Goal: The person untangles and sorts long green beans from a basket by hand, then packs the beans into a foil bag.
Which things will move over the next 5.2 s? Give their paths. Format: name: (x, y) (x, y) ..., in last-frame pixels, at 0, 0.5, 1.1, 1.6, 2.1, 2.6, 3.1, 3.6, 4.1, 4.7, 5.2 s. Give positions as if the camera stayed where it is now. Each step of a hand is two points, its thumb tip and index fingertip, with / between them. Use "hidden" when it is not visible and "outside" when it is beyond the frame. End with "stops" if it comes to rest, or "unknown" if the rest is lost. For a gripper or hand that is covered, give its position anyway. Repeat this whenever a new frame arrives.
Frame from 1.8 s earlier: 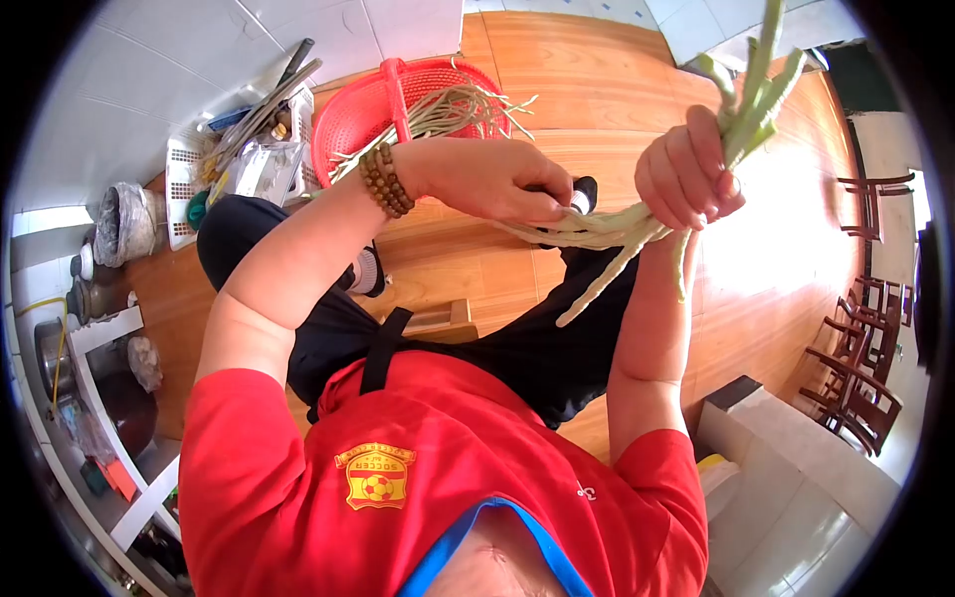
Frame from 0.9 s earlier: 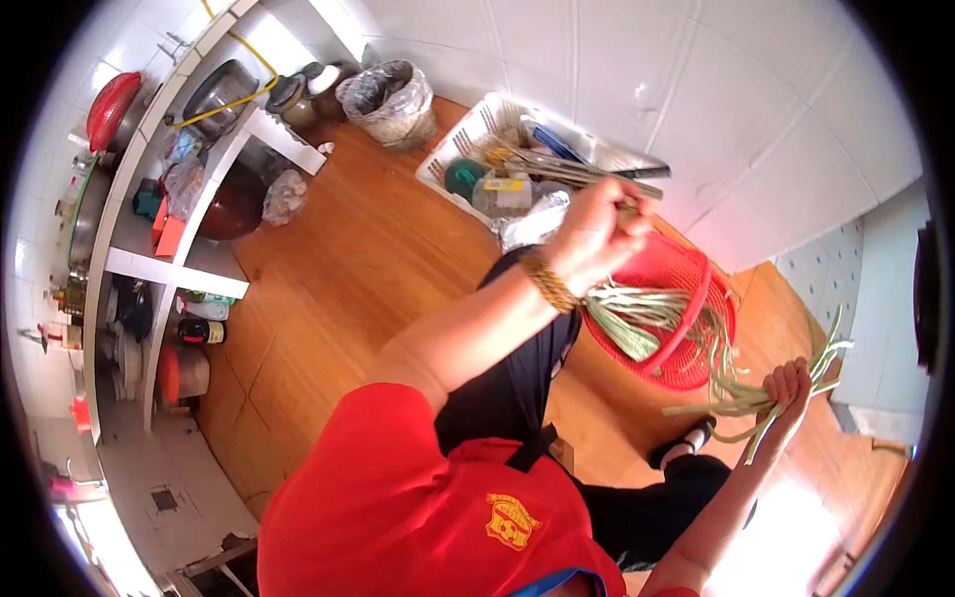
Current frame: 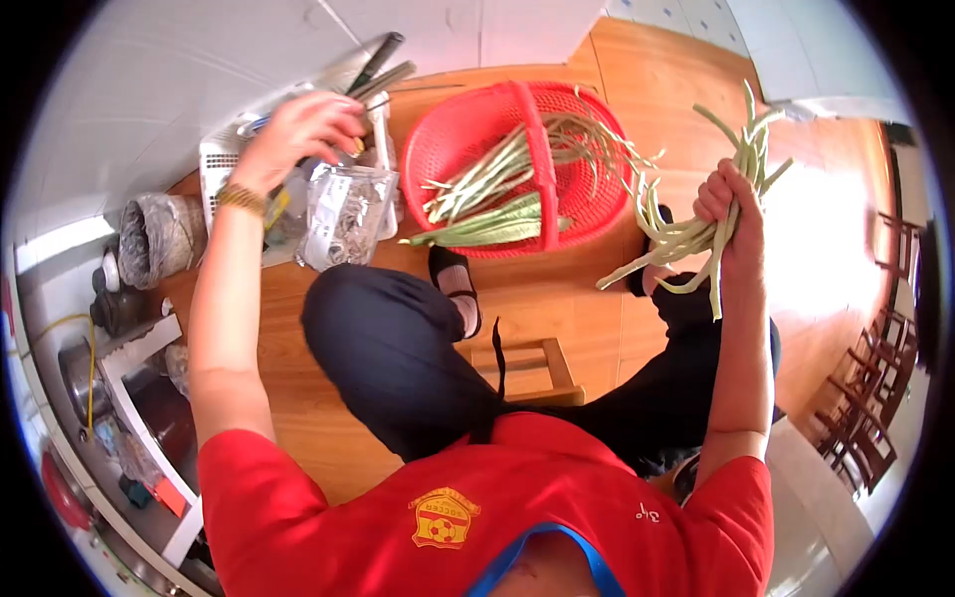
bunch of long green beans: (728, 209) (777, 249) (795, 287) (791, 286) (791, 283) (790, 299) (740, 332) (759, 308) (812, 345) (810, 343) (802, 312)
few long green beans: hidden hidden hidden (520, 161) (520, 155) (481, 135) (709, 268) (774, 269) hidden hidden hidden
left hand: (334, 108)/(350, 114) (486, 159)/(476, 162) (490, 150)/(481, 144) (527, 181)/(510, 176) (521, 169)/(507, 163) (469, 168)/(451, 154) (679, 311)/(694, 298) (794, 274)/(835, 232) (715, 293)/(768, 279) (693, 313)/(708, 307) (748, 367)/(721, 391)
right hand: (731, 169)/(728, 183) (781, 224)/(773, 225) (799, 261)/(793, 268) (793, 271)/(787, 266) (791, 264)/(784, 258) (794, 279)/(778, 290) (749, 339)/(718, 301) (774, 299)/(757, 259) (845, 323)/(838, 318) (846, 325)/(838, 315) (835, 289)/(831, 275)

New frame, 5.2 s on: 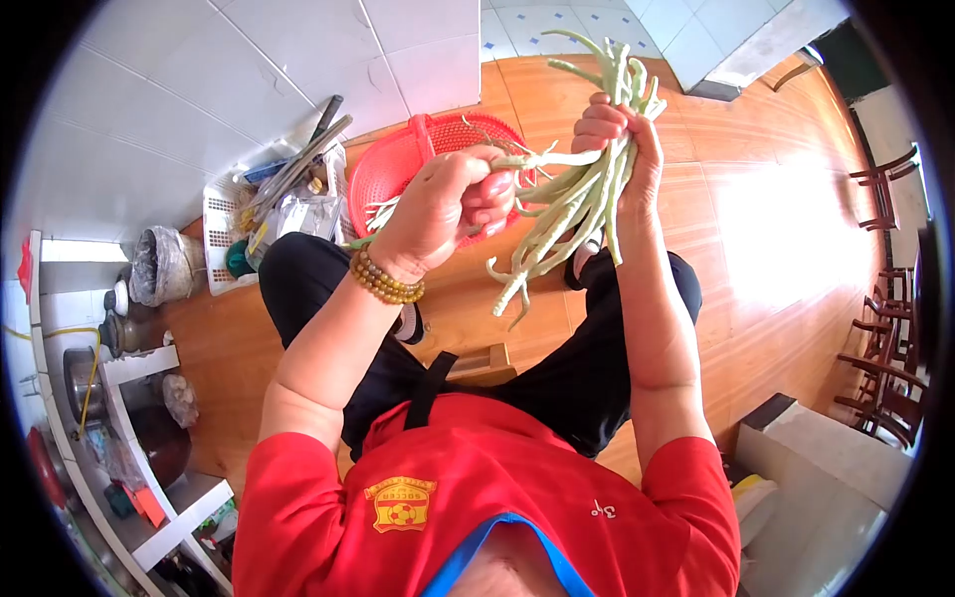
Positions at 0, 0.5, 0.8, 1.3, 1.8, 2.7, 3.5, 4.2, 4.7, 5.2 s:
bunch of long green beans: (612, 149) (626, 166) (616, 167) (584, 159) (584, 135) (609, 138) (614, 130) (624, 127) (615, 124) (626, 128)
left hand: (489, 165)/(479, 196) (488, 215)/(483, 216) (468, 192)/(454, 203) (412, 142)/(417, 171) (476, 220)/(493, 228) (443, 213)/(465, 208) (554, 233)/(555, 233) (579, 193)/(587, 182) (577, 149)/(577, 146) (559, 173)/(565, 190)
right hand: (634, 111)/(615, 100) (652, 135)/(625, 123) (629, 131)/(608, 121) (611, 108)/(610, 121) (633, 103)/(630, 107) (653, 110)/(651, 112) (654, 106)/(649, 107) (657, 99)/(650, 105) (660, 97)/(654, 105) (671, 103)/(666, 107)

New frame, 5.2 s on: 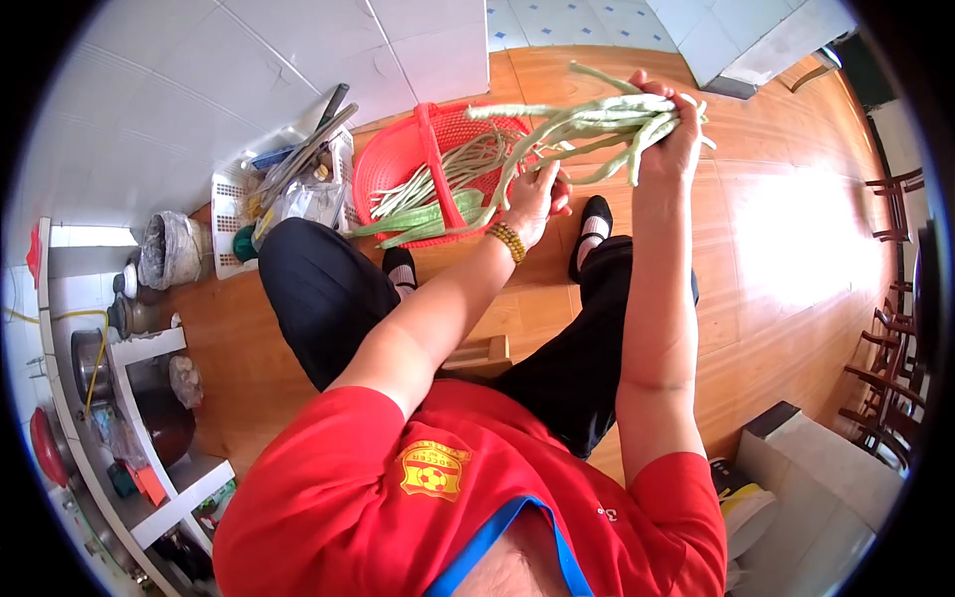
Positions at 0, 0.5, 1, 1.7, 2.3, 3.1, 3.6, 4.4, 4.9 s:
bunch of long green beans: (627, 118) (648, 126) (644, 127) (646, 135) (575, 150) (512, 172) (463, 121) (485, 146) (578, 125)
left hand: (558, 164)/(565, 182) (524, 260)/(522, 275) (456, 218)/(466, 213) (494, 242)/(490, 261) (355, 184)/(354, 199) (274, 121)/(305, 109) (223, 196)/(237, 201) (143, 260)/(154, 261) (374, 143)/(380, 150)
right hand: (676, 93)/(670, 97) (702, 109)/(697, 110) (700, 112)/(694, 111) (693, 106)/(686, 107) (559, 160)/(553, 155) (515, 193)/(508, 155) (476, 154)/(469, 125) (489, 169)/(493, 160) (554, 123)/(563, 123)

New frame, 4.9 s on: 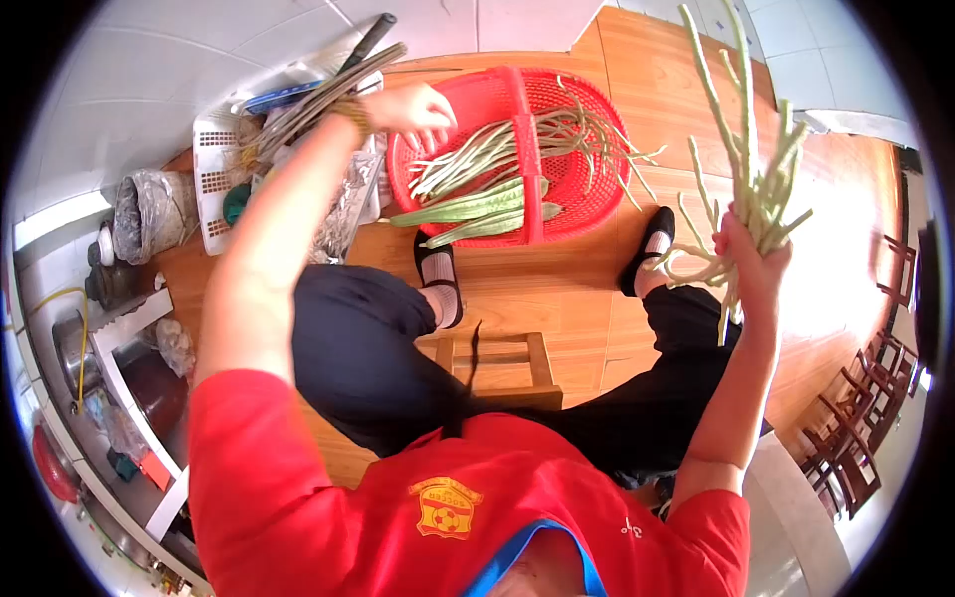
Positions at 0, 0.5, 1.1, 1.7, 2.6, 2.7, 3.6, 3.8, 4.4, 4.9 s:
bunch of long green beans: (749, 231) (798, 272) (801, 294) (802, 301) (751, 323) (767, 321) (776, 314) (775, 304) (711, 206) (724, 206)
long green bean: hidden hidden (499, 145) (511, 122) hidden hidden hidden hidden hidden hidden
left hand: (444, 119)/(446, 127) (481, 156)/(473, 138) (487, 155)/(487, 153) (499, 126)/(491, 130) (779, 270)/(799, 246) (746, 284)/(732, 268) (638, 270)/(624, 283) (589, 213)/(592, 248) (136, 294)/(144, 291) (315, 113)/(323, 117)
right hand: (727, 216)/(728, 209) (786, 262)/(788, 257) (800, 283)/(798, 273) (799, 284)/(795, 277) (767, 301)/(750, 278) (791, 297)/(773, 273) (788, 295)/(781, 266) (789, 286)/(775, 264) (735, 163)/(721, 156) (737, 168)/(728, 165)

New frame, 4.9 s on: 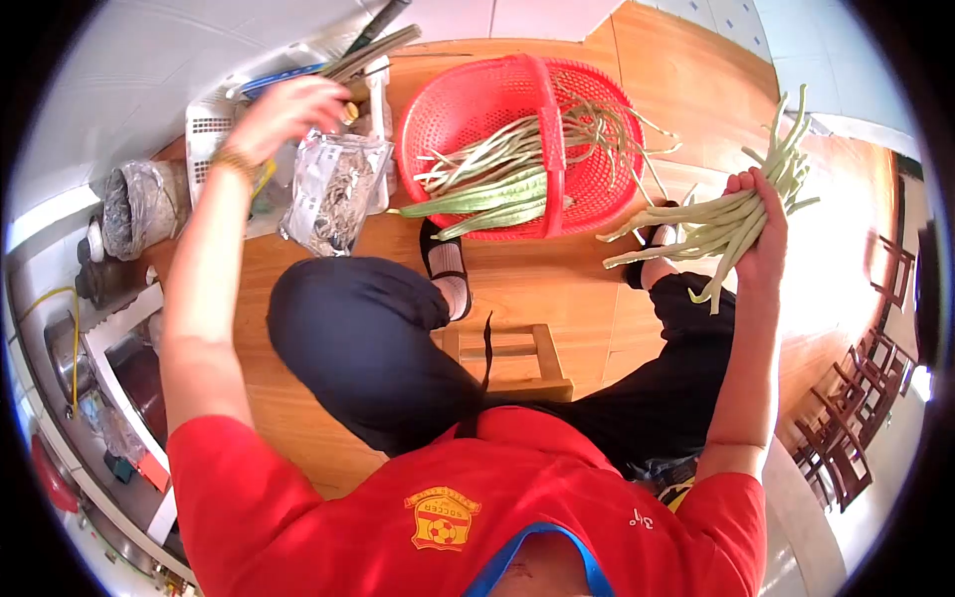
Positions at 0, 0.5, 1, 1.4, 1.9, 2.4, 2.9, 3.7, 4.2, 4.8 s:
bunch of long green beans: (746, 212) (796, 264) (802, 289) (801, 293) (802, 298) (791, 299) (746, 320) (807, 302) (795, 277) (799, 280)
long green bean: hidden hidden hidden (506, 116) (508, 108) (530, 138) hidden hidden hidden hidden
left hand: (328, 95)/(336, 100) (503, 152)/(487, 138) (493, 86)/(488, 91) (500, 130)/(495, 122) (508, 117)/(504, 119) (536, 150)/(510, 140) (785, 282)/(821, 267) (524, 150)/(513, 144) (516, 150)/(514, 139) (518, 145)/(509, 135)
right hand: (761, 176)/(751, 173) (808, 240)/(799, 225) (818, 275)/(809, 255) (819, 279)/(810, 260) (818, 280)/(808, 261) (795, 287)/(775, 274) (757, 307)/(740, 297) (827, 285)/(820, 269) (816, 260)/(807, 245) (813, 258)/(802, 244)

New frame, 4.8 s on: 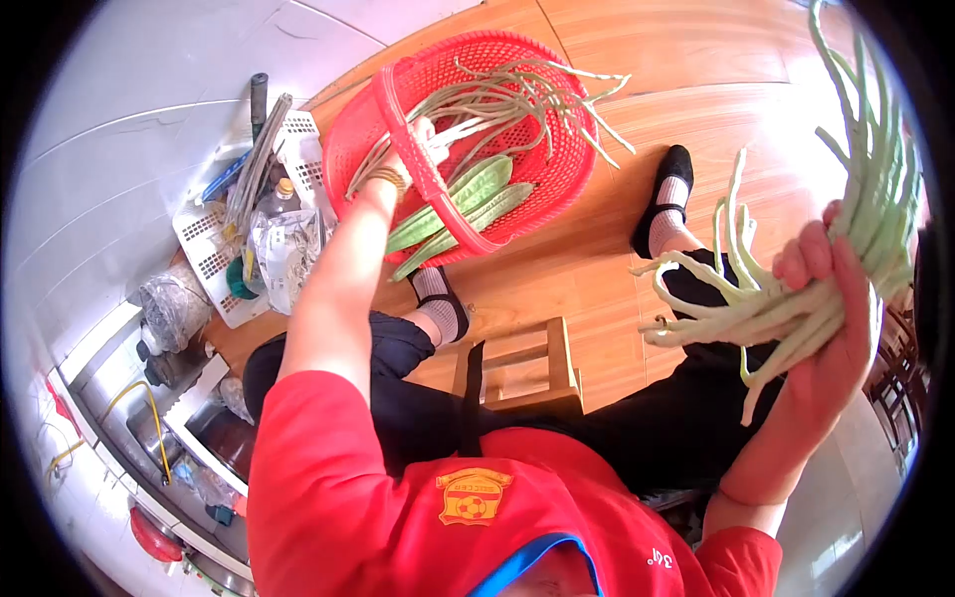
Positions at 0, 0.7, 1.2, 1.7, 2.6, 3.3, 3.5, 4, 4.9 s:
bunch of long green beans: (818, 284) (802, 300) (796, 409) (683, 551) (593, 583) (647, 539) (649, 543) (662, 554) (661, 496)
few long green beans: (455, 131) (381, 192) outside outside (533, 589) (556, 537) (556, 545) (565, 552) (560, 482)
left hand: (444, 152)/(433, 144) (318, 210)/(323, 205) outside (625, 596)/outside outside outside outside (276, 557)/(288, 539) (381, 595)/(396, 562)
right hand: (841, 240)/(821, 206) (811, 279)/(787, 248) (791, 435)/(773, 367) (657, 579)/(643, 547) (572, 596)/(554, 568) (617, 558)/(616, 514) (626, 555)/(628, 526) (633, 559)/(641, 543) (639, 517)/(643, 477)

